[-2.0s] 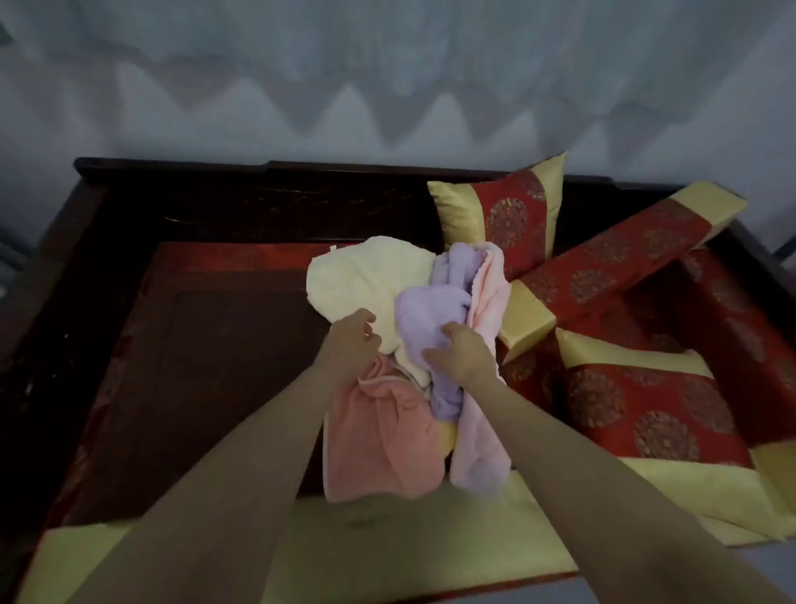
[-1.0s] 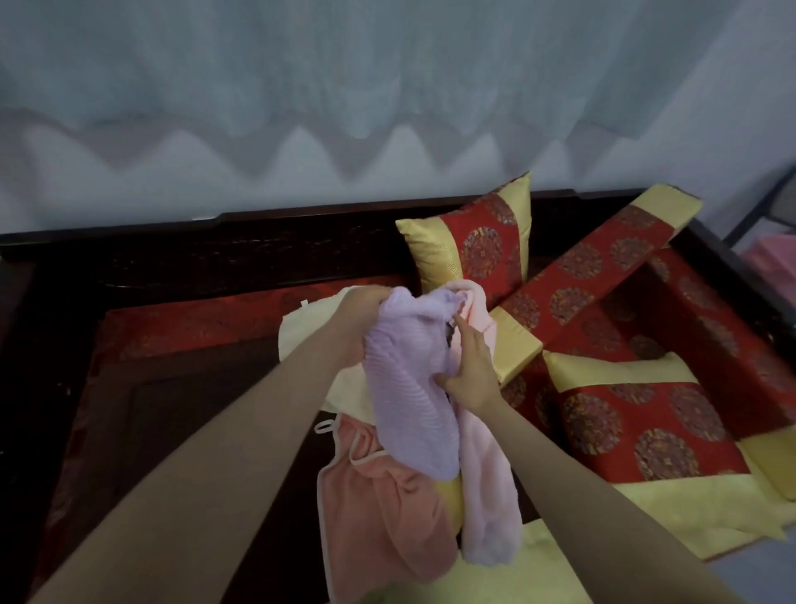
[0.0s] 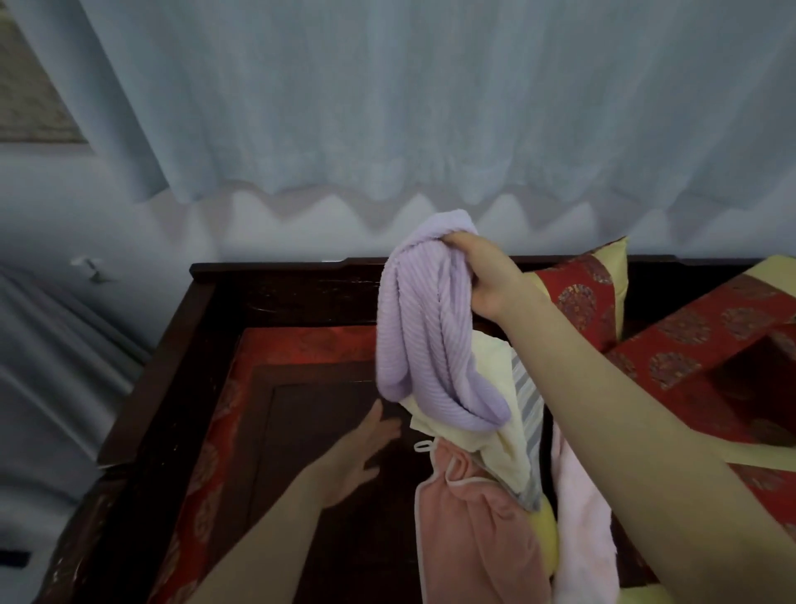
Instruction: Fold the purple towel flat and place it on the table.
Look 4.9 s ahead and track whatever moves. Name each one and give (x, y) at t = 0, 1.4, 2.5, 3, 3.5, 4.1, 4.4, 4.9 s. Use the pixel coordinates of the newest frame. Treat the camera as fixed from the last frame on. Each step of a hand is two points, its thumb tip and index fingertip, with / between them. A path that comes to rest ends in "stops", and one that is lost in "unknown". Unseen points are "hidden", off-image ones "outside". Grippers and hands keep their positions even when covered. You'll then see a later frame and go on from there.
purple ribbed towel: (433, 326) (296, 281) (328, 471) (329, 447) (334, 440) (332, 415) (299, 297) (257, 300)
left hand: (378, 402)/(403, 420) (191, 209)/(203, 205) (304, 424)/(305, 414) (337, 424)/(348, 417) (295, 396)/(289, 393) (286, 367)/(279, 373) (246, 276)/(232, 277) (177, 343)/(177, 339)
right hand: (434, 236)/(422, 240) (438, 178)/(437, 190) (385, 403)/(390, 402) (394, 397)/(396, 392) (409, 388)/(414, 382) (430, 374)/(430, 380) (427, 260)/(424, 260) (404, 317)/(398, 313)

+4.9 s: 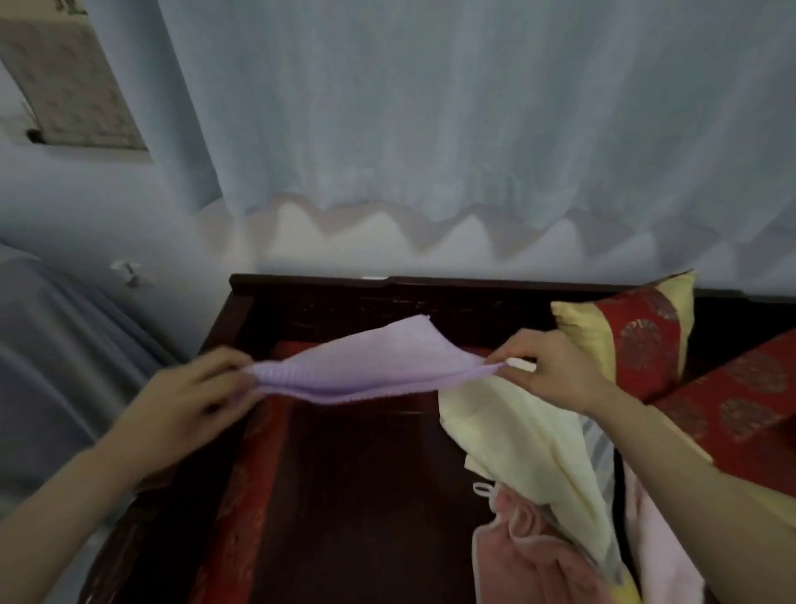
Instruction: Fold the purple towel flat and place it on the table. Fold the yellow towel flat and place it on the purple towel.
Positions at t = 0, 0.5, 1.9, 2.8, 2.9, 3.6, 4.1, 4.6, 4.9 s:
purple ribbed towel: (373, 364) (377, 525) (361, 490) (459, 467) stops
pale yellow towel: (529, 448) (529, 448) (529, 448) (561, 436) (577, 426) (526, 411) (521, 475) (555, 460) (542, 470)
left hand: (258, 395)/(254, 388) outside/(316, 579) (322, 475)/(307, 449) (561, 358)/(539, 304) (575, 331)/(574, 309) (499, 301)/(484, 292) (436, 468)/(408, 460) (509, 464)/(513, 460) (463, 441)/(444, 444)
right hand: (496, 371)/(488, 366) (507, 563)/(518, 569) (409, 479)/(413, 447) (583, 355)/(582, 357) (603, 333)/(604, 336) (642, 395)/(675, 418) (600, 485)/(608, 446) (512, 473)/(498, 437) (578, 445)/(585, 454)

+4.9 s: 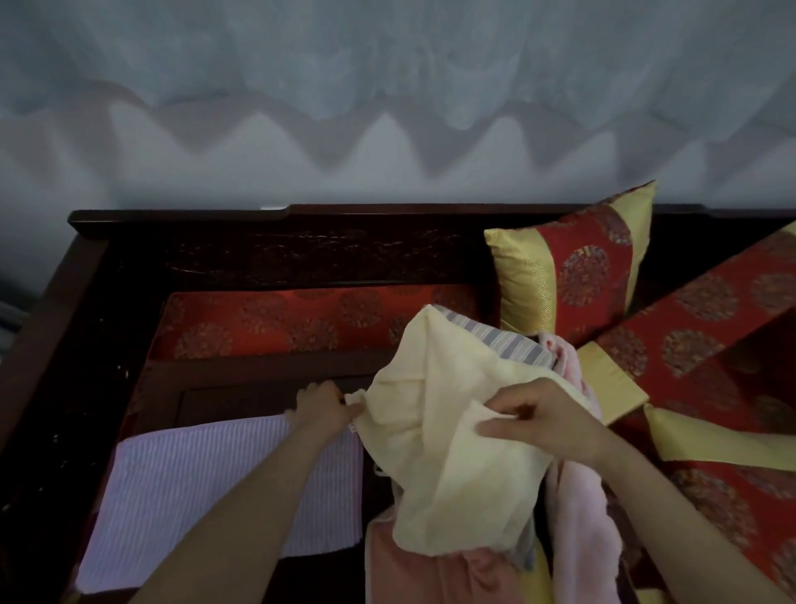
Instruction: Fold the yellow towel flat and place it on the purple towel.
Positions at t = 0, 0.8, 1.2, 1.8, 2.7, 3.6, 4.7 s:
pale yellow towel: (454, 430) (467, 446) (485, 435) (687, 210) outside (718, 340) (526, 461)
left hand: (362, 403)/(341, 407) (400, 389)/(414, 381) (428, 401)/(413, 385) (501, 292)/(513, 297) (562, 532)/(551, 510) (467, 220)/(486, 221) (433, 386)/(437, 383)
right hand: (474, 425)/(486, 431) (412, 379)/(405, 352) (451, 326)/(462, 322) outside outside outside (636, 448)/(635, 452)

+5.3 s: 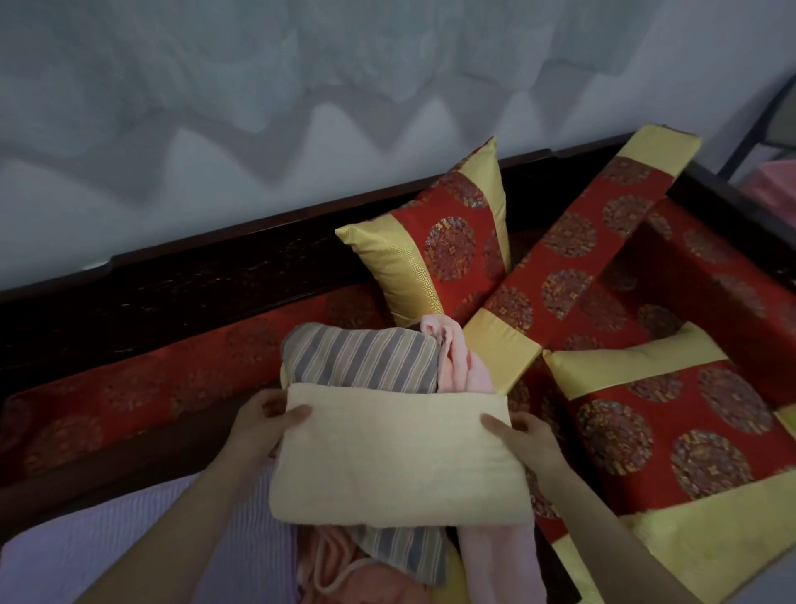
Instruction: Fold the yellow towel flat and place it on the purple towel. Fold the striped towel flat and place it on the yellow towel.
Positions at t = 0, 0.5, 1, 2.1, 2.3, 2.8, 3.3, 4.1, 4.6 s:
pale yellow towel: (400, 456) (401, 454) (366, 498) outside outside outside stops
gray striped towel: (367, 361) (367, 361) (367, 361) (367, 361) (367, 361) (367, 361) (357, 437) (338, 440) (282, 250)
left hand: (307, 409)/(297, 401) (323, 413)/(303, 400) (343, 464)/(357, 382) outside outside (3, 563)/(1, 528) (343, 468)/(326, 445) (261, 471)/(283, 459) outside
right hand: (482, 418)/(496, 426) (486, 416)/(501, 421) (422, 474)/(416, 453) (245, 482)/(258, 473) (219, 490)/(250, 483) (307, 447)/(306, 435) (383, 436)/(393, 430) (367, 316)/(376, 325) (408, 29)/(430, 35)

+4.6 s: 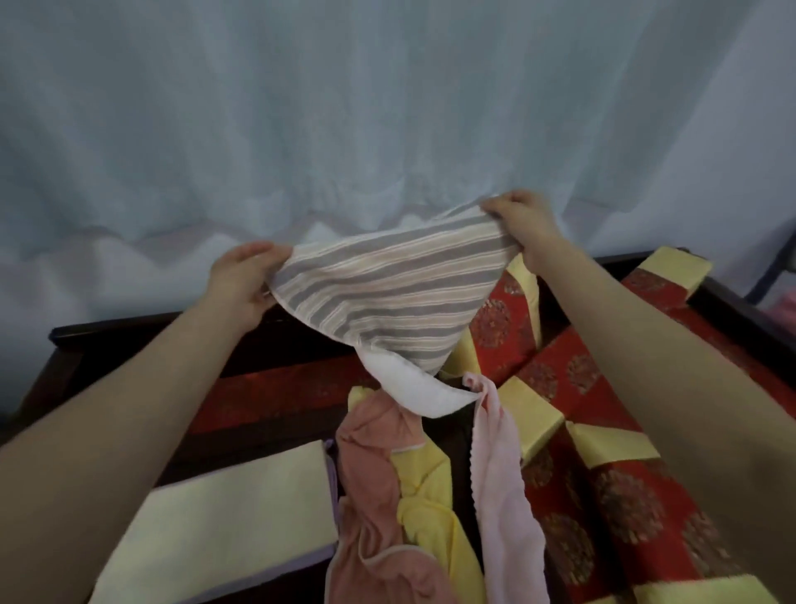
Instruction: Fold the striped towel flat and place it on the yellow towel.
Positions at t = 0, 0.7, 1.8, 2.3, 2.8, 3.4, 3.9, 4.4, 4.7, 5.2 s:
gray striped towel: (398, 299) (402, 381) (416, 526) (418, 517) (411, 474) (404, 475) (409, 468) (409, 469) (406, 475) (413, 520)
left hand: (292, 249)/(280, 241) (295, 286)/(293, 289) (327, 497)/(335, 501) (366, 470)/(363, 476) (359, 393)/(354, 394) (358, 413)/(353, 419) (361, 413)/(362, 416) (353, 390)/(350, 395) (344, 382)/(349, 374) (319, 549)/(333, 533)
right hand: (481, 204)/(491, 210) (480, 300)/(473, 304) (494, 509)/(505, 501) (501, 497)/(500, 486) (472, 409)/(470, 402) (461, 410)/(464, 395) (466, 393)/(473, 392) (473, 395)/(470, 386) (472, 384)/(471, 389) (522, 540)/(519, 536)

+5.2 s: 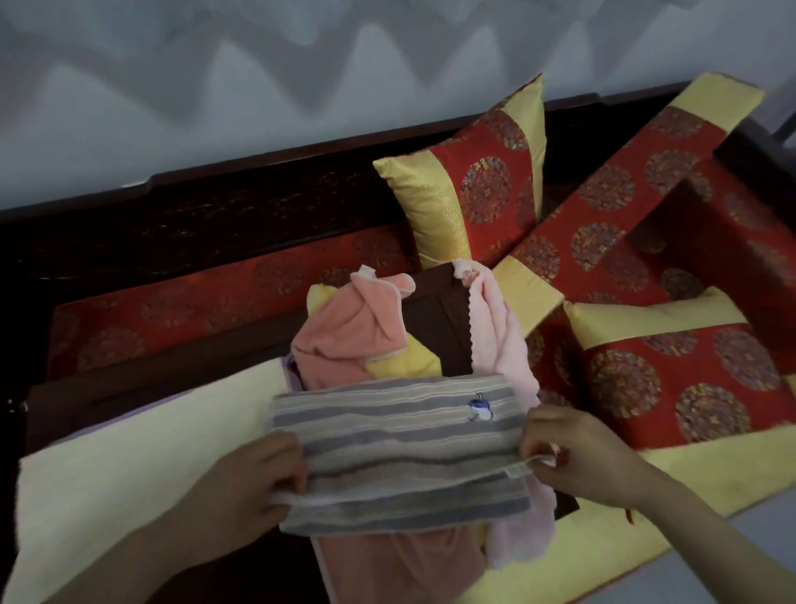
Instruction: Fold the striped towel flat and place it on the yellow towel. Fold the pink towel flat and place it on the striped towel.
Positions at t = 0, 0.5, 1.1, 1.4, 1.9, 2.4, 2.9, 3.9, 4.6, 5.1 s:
gray striped towel: (400, 455) (401, 474) (401, 485) (247, 507) (137, 493) (142, 511) stops
salmon pink towel with white trim: (351, 342) (351, 342) (351, 342) (351, 342) (351, 342) (351, 342) (372, 440) (293, 271) (407, 195) (500, 273)
left hand: (284, 507)/(297, 493) (299, 497)/(280, 488) (288, 454)/(276, 449) (77, 478)/(70, 479) (17, 490)/(5, 498) (160, 386)/(157, 377) (361, 415)/(353, 422) (167, 231)/(140, 140) (110, 112)/(75, 72) (327, 320)/(317, 322)
right hand: (534, 465)/(532, 464) (502, 455)/(507, 454) (477, 454)/(508, 430) (386, 415)/(381, 400) (259, 406)/(274, 399) (407, 362)/(408, 354) (400, 407)/(398, 406) (449, 128)/(440, 154) outside outside

